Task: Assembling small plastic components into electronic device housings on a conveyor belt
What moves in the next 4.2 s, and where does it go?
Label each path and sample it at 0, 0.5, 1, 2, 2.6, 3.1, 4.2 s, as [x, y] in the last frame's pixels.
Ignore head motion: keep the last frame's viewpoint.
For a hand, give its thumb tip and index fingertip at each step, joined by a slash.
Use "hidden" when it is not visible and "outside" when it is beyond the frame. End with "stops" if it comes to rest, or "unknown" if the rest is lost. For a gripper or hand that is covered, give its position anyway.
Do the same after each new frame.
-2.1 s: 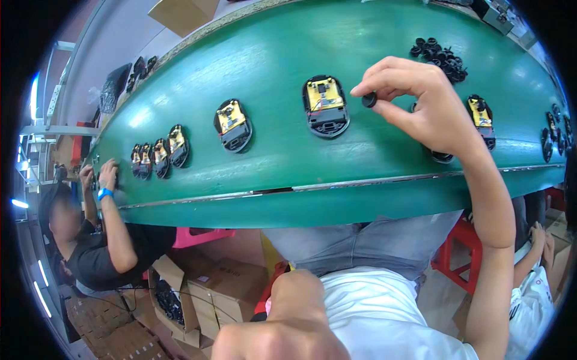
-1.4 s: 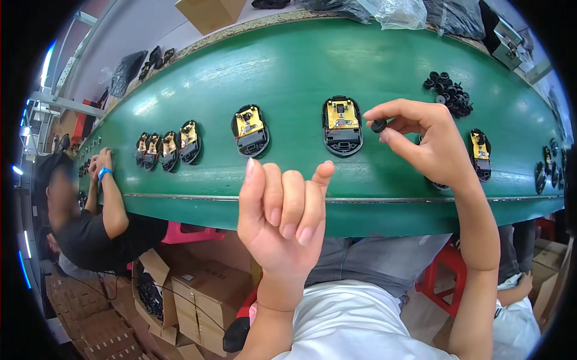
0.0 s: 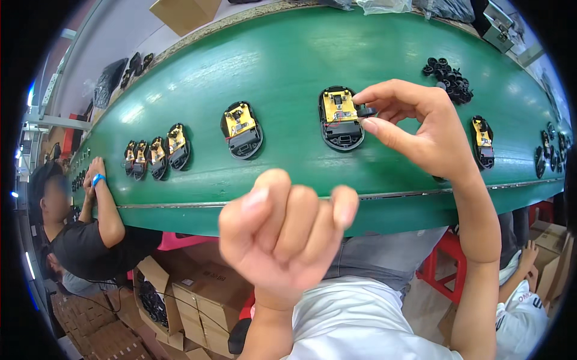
black scroll wheel: [366, 112] [369, 111] [372, 102] [353, 100] [357, 98] [360, 103] [373, 105]
left hand: [250, 184]/[257, 240] [270, 167]/[265, 209] outside/[398, 344] [346, 109]/[344, 87] [351, 100]/[352, 73] [352, 107]/[353, 81] [355, 115]/[349, 85]
right hand: [368, 124]/[360, 101] [379, 120]/[361, 100] [385, 111]/[357, 93] [360, 107]/[361, 93] [366, 102]/[368, 90] [369, 103]/[368, 94] [381, 109]/[384, 101]

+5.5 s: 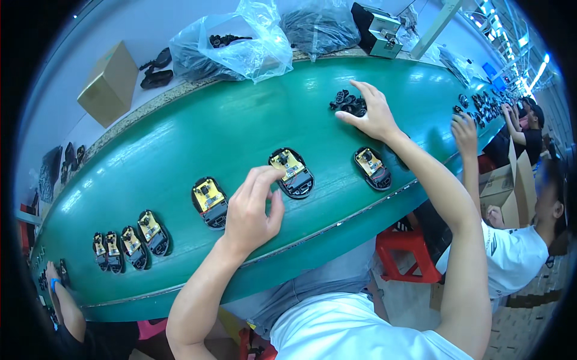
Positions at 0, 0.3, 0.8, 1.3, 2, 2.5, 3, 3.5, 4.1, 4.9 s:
black scroll wheel: hidden hidden hidden hidden hidden hidden hidden [242, 144] [259, 186] [258, 194]
pile of black scroll wheels: [348, 103] [350, 105] [300, 102] [232, 113] [219, 141] stops
mouse base with circuit board: [291, 173] [291, 173] [291, 173] [291, 173] [291, 173] [360, 144] stops
mouse base with circuit board: [210, 202] [210, 202] [210, 202] [210, 202] [219, 208] [247, 214] [252, 225] [249, 228] [247, 222] [248, 220]
left hand: [275, 191]/[281, 174] [278, 196]/[285, 180] [265, 195]/[272, 178] [191, 178]/[188, 165] [218, 190]/[219, 180] [248, 197]/[242, 189] [251, 208]/[246, 197] [255, 206]/[251, 196] [247, 204]/[242, 195] [248, 202]/[244, 193]
right hand: [338, 118]/[352, 82] [337, 123]/[358, 88] [289, 120]/[282, 88] [227, 133]/[217, 116] [245, 159]/[230, 133] [350, 140]/[346, 128] [243, 155]/[236, 147] [252, 153]/[246, 150] [265, 189]/[252, 177] [267, 199]/[264, 186]

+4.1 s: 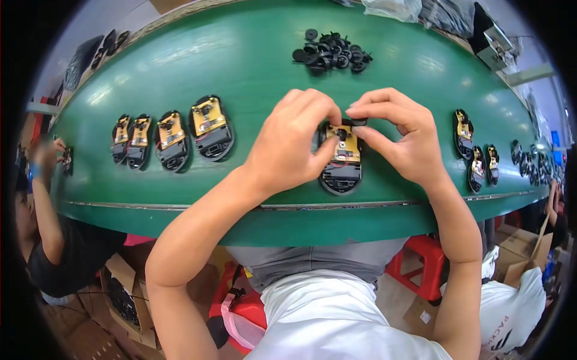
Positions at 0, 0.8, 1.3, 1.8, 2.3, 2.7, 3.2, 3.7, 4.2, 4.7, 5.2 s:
black scroll wheel: [354, 121] [351, 128] [333, 124] [320, 131] [314, 135] [327, 141] [317, 136] [302, 137] [294, 140] [303, 169] [316, 171]
mouse base with circuit board: [341, 157] [344, 157] [341, 157] [338, 158] [337, 159] [336, 161] [334, 161] [330, 163] [331, 165] [332, 174] [337, 179]
left hand: [329, 137]/[330, 123] [331, 134]/[334, 121] [329, 135]/[331, 120] [327, 138]/[330, 123] [324, 140]/[327, 123] [322, 140]/[327, 122] [329, 135]/[331, 122] [323, 140]/[331, 119] [330, 138]/[336, 116] [328, 143]/[336, 123] [331, 142]/[342, 123]
right hand: [359, 129]/[352, 108] [355, 141]/[360, 125] [356, 134]/[358, 125] [352, 138]/[354, 127] [350, 135]/[352, 122] [352, 139]/[355, 125] [355, 139]/[355, 129] [358, 139]/[366, 135] [359, 134]/[369, 135] [356, 140]/[363, 131] [361, 152]/[365, 132]

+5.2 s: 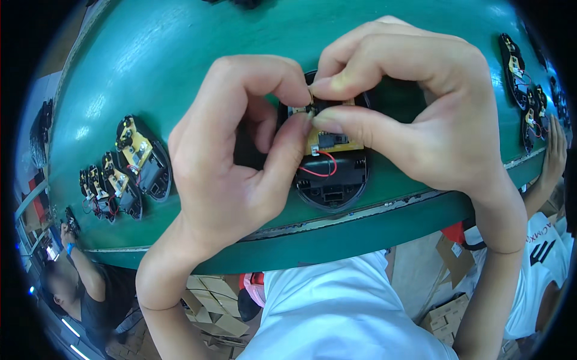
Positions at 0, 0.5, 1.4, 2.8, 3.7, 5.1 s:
black scroll wheel: [318, 105] [329, 92] [519, 126] stops
mouse base with circuit board: [328, 144] [336, 134] [525, 148] stops
mouse base with circuit board: [144, 158] [144, 158] [144, 158] [232, 145] [280, 125] [262, 132]
left hand: [288, 122]/[289, 95] [288, 127]/[287, 91] [293, 167]/[275, 160] [236, 169]/[193, 122] [233, 133]/[228, 119] [220, 129]/[214, 121]
right hand: [342, 132]/[340, 102] [344, 111]/[335, 82] [334, 75]/[331, 31] [234, 25]/outside [296, 53]/[272, 51] [251, 92]/[242, 68]

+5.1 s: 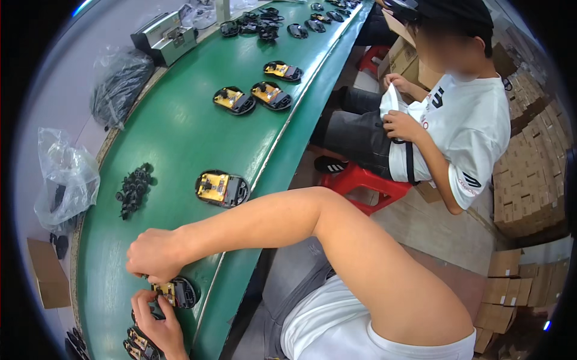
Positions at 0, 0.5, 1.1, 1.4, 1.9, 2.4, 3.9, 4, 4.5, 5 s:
black scroll wheel: hidden hidden hidden hidden hidden hidden hidden hidden [171, 148] [140, 230]
mouse base with circuit board: [175, 292] [177, 272] [178, 272] [180, 274] [178, 277] [178, 268] stops
mouse base with circuit board: [142, 307] [142, 307] [142, 307] [142, 307] [142, 307] [142, 307] [176, 286] stops
left hand: [157, 300]/[152, 298] [170, 272]/[160, 271] [183, 274]/[164, 265] [177, 268]/[166, 264] [175, 267]/[167, 266] [170, 272]/[157, 263] [167, 282]/[161, 280] [170, 281]/[162, 278] stops
right hand: [155, 279]/[146, 273] [174, 260]/[161, 251] [167, 249]/[155, 241] [175, 259]/[162, 253] [175, 258]/[169, 254] [149, 219]/[144, 211] [169, 155]/[170, 149] [172, 155]/[173, 145] [174, 152]/[167, 145] [149, 232]/[134, 228]

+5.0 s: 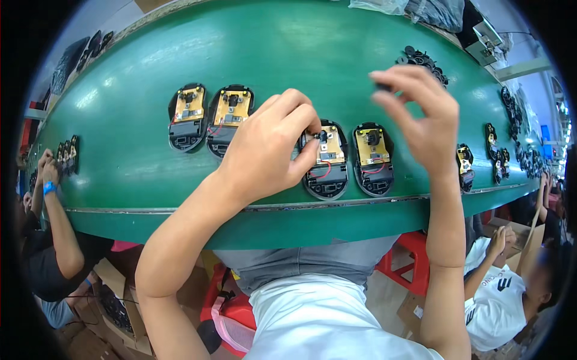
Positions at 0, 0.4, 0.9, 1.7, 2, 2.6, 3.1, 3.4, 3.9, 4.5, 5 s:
black scroll wheel: [383, 86] [328, 140] [328, 137] [335, 140] [330, 137] [332, 136] [333, 135] [338, 138] [344, 140] stops
black scroll wheel: hidden hidden hidden hidden hidden hidden hidden hidden hidden [416, 83] [321, 94]
mouse base with circuit board: [325, 160] [325, 162] [328, 162] [335, 164] [332, 163] [335, 164] [334, 164] [340, 163] stops
mouse base with circuit board: [230, 117] [230, 117] [230, 117] [230, 117] [230, 117] [230, 117] [230, 117] [230, 117] [245, 122] [263, 128] [302, 140]
left hand: [309, 141]/[308, 129] [310, 140]/[310, 123] [310, 139]/[309, 124] [316, 141]/[314, 126] [313, 138]/[311, 122] [314, 140]/[313, 130] [310, 140]/[310, 132] [314, 139]/[312, 130] [277, 122]/[287, 112] [252, 129]/[251, 116] [286, 126]/[287, 108]
right hand: [376, 97]/[376, 75] [333, 149]/[333, 131] [333, 145]/[335, 129] [337, 145]/[339, 133] [336, 140]/[338, 124] [335, 143]/[335, 127] [333, 139]/[337, 127] [333, 137]/[338, 123] [421, 72]/[427, 64] [413, 85]/[413, 75] [317, 102]/[312, 88]

